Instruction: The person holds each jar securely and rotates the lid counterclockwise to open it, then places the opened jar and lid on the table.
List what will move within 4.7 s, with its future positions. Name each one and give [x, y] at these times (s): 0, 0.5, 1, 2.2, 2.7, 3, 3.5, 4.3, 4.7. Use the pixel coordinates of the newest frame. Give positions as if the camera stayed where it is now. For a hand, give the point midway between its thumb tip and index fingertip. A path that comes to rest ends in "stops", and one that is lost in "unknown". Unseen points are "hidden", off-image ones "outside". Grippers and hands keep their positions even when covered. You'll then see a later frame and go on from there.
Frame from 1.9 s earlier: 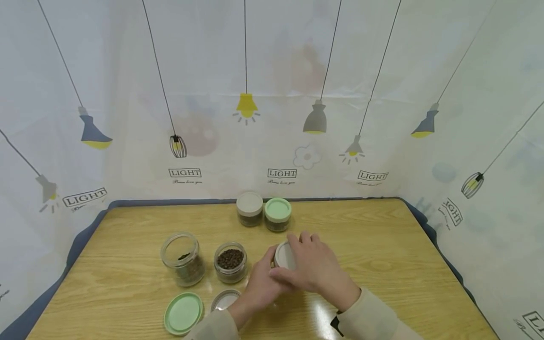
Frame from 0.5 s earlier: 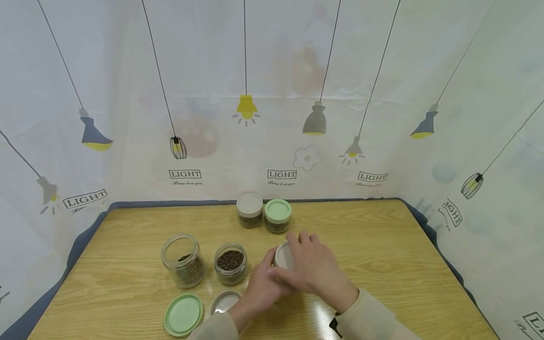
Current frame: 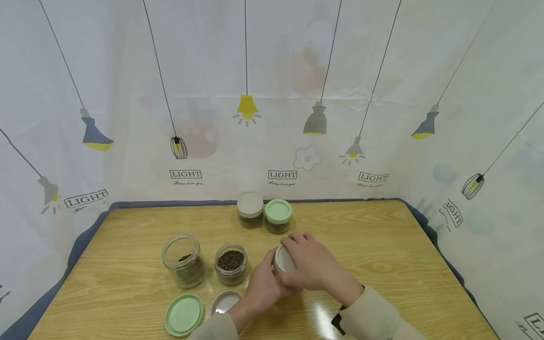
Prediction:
clear jar of white granules: [280, 271] [279, 268] [278, 269] [281, 272] [282, 271] [280, 269] [279, 263] [276, 252] [275, 252]
gray jar lid: [288, 258] [288, 257] [287, 257] [287, 257] [289, 253] [292, 252] [307, 261] [309, 299] [293, 306]
left hand: [292, 260] [292, 259] [291, 261] [291, 262] [290, 261] [288, 261] [284, 256] [280, 246] [278, 245]
right hand: [282, 253] [279, 245] [279, 252] [278, 253] [279, 250] [281, 250] [295, 255] [300, 290] [288, 297]

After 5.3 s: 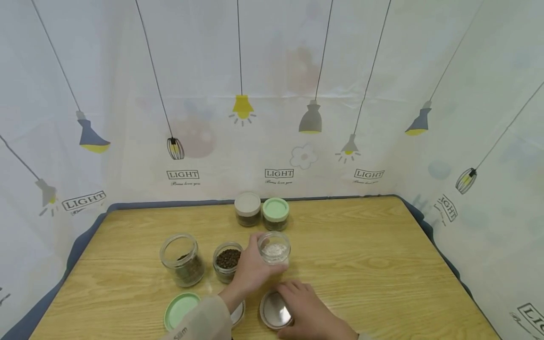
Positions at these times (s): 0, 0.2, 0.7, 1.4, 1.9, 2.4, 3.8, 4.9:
clear jar of white granules: [275, 251] [274, 252] [276, 256] [276, 263] stops
left hand: [277, 244] [277, 245] [278, 249] [277, 257] [276, 254] [278, 237] [251, 202] [251, 204]
right hand: [274, 302] [274, 302] [282, 301] [300, 278] [301, 275] [305, 262] [293, 237] [292, 240]

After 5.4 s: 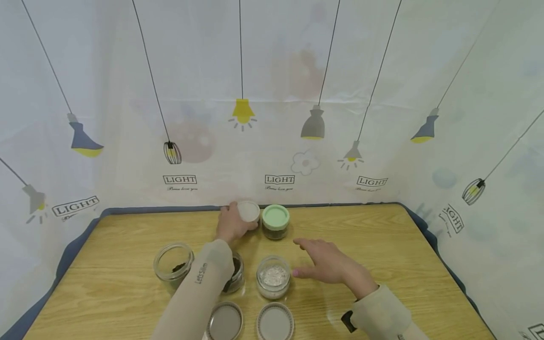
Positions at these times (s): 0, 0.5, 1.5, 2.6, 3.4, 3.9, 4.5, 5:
clear jar of dark brown beans: [250, 225] [249, 226] [250, 219] [291, 240] [312, 273] [319, 282] stops
gray jar lid: [247, 211] [247, 212] [248, 202] [288, 221] [313, 253] [322, 264] stops
left hand: [248, 211] [247, 213] [251, 203] [292, 217] [318, 250] [325, 262] stops
right hand: [292, 251] [292, 251] [296, 251] [320, 245] [335, 237] [323, 242] [316, 254] [312, 259]

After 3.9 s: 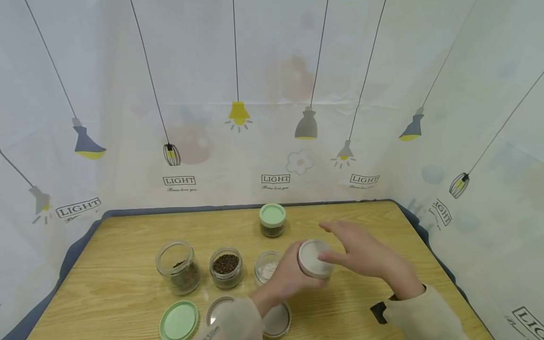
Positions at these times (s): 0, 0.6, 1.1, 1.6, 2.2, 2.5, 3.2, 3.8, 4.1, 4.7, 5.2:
right hand: [317, 235] [310, 247] [306, 253] [306, 253] [305, 250] [305, 254] [303, 242] [304, 250] [304, 254] [304, 250] [306, 255]

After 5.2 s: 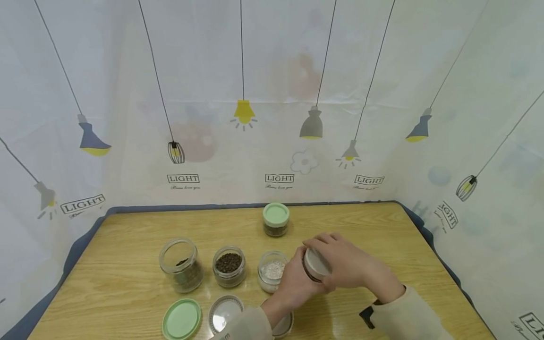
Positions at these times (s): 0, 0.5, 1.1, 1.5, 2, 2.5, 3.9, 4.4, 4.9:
clear jar of dark brown beans: [314, 275] [314, 275] [314, 275] [313, 274] [313, 274] [314, 273] [324, 265] [323, 257] [323, 260]
gray jar lid: [320, 262] [319, 258] [319, 261] [319, 260] [319, 260] [320, 258] [369, 273] [351, 301] [333, 314]
right hand: [310, 256] [307, 246] [310, 256] [304, 251] [308, 255] [310, 253] [358, 263] [343, 292] [326, 306]

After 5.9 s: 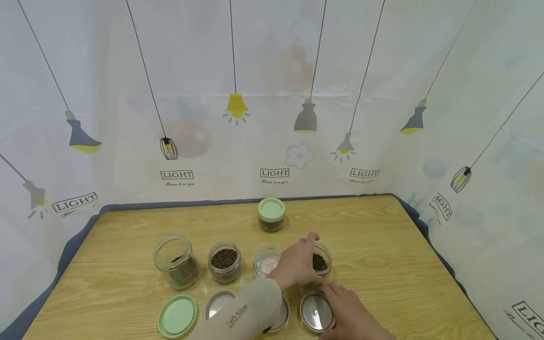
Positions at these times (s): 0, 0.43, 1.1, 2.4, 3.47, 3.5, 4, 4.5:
left hand: [320, 254] [319, 254] [319, 254] [267, 221] [260, 234] stops
right hand: [313, 305] [314, 303] [324, 299] [306, 218] [279, 210] [278, 210] [274, 212] [273, 213]

